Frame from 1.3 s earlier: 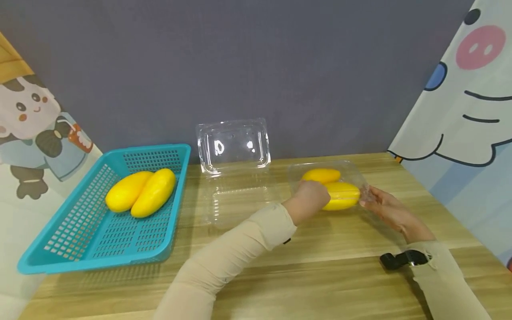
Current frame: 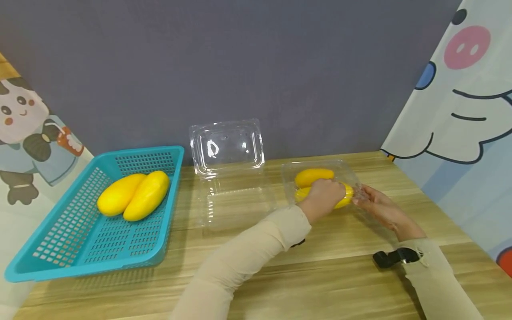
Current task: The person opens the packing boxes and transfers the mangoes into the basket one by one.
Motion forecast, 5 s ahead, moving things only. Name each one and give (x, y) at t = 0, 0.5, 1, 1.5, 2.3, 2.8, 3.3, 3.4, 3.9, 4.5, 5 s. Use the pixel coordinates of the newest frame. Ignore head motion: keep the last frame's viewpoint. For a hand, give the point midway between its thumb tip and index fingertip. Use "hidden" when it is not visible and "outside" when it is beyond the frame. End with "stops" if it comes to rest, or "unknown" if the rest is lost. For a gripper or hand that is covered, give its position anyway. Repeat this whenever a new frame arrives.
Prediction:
clear plastic clamshell box: (321, 184) (322, 183) (322, 183) (322, 182) (323, 175) (322, 170) (319, 166) stops
left hand: (340, 197) (348, 196) (343, 190) (332, 178) (308, 145) (299, 132) (287, 126) (285, 127) (282, 139) (289, 141) (316, 159)

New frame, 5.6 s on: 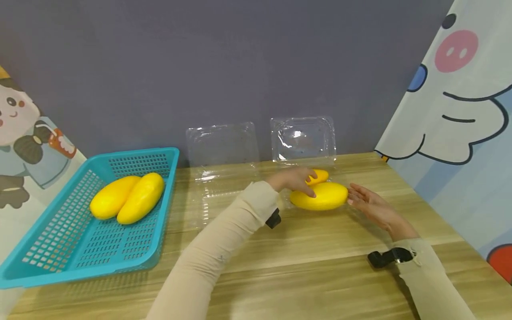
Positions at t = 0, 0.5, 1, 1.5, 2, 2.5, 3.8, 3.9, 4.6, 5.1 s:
large yellow mango: (319, 196) (320, 196) (321, 197) (321, 196) (321, 195) (322, 192) (297, 164) (294, 162) (262, 166) (228, 168)
left hand: (319, 187) (319, 195) (320, 198) (320, 201) (319, 204) (318, 199) (290, 174) (287, 173) (255, 177) (222, 179)

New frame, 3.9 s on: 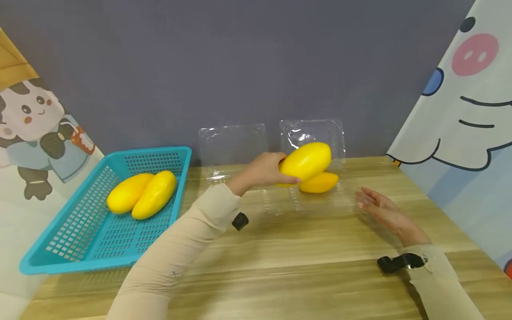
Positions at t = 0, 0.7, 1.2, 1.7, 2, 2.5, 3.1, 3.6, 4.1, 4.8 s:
large yellow mango: (304, 164) (272, 166) (239, 168) (224, 177) (209, 178) (183, 189) (158, 200) (146, 206) (146, 222) (148, 228)
left hand: (298, 174) (266, 177) (234, 178) (220, 184) (205, 187) (178, 198) (152, 209) (140, 219) (141, 231) (140, 239)

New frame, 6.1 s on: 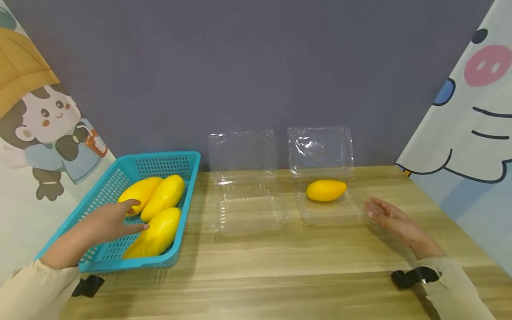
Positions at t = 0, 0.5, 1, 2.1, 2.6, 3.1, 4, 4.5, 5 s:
left hand: (144, 218) (172, 198) (208, 183) (294, 168) (315, 180) (327, 187) (326, 191) (324, 191) (324, 195)

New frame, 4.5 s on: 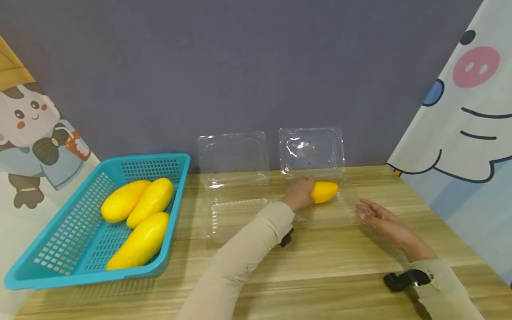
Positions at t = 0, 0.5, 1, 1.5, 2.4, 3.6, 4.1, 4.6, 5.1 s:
small orange-yellow mango: (319, 192) (319, 193) (316, 193) (315, 186) (297, 176) (228, 168) (200, 170) (170, 173) (149, 183)
left hand: (317, 193) (316, 196) (313, 201) (310, 191) (291, 180) (222, 172) (195, 174) (165, 177) (143, 188)

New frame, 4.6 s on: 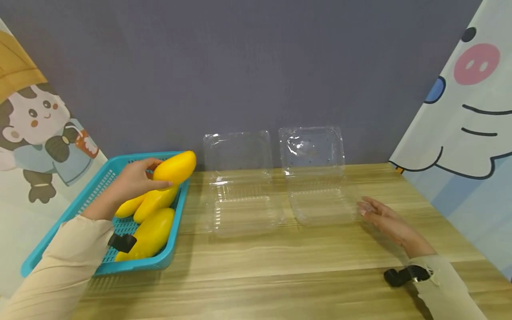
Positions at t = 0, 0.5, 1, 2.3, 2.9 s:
small orange-yellow mango: (174, 170) (155, 180) (155, 191) (155, 213) hidden
left hand: (170, 174) (149, 184) (148, 194) (154, 215) unknown

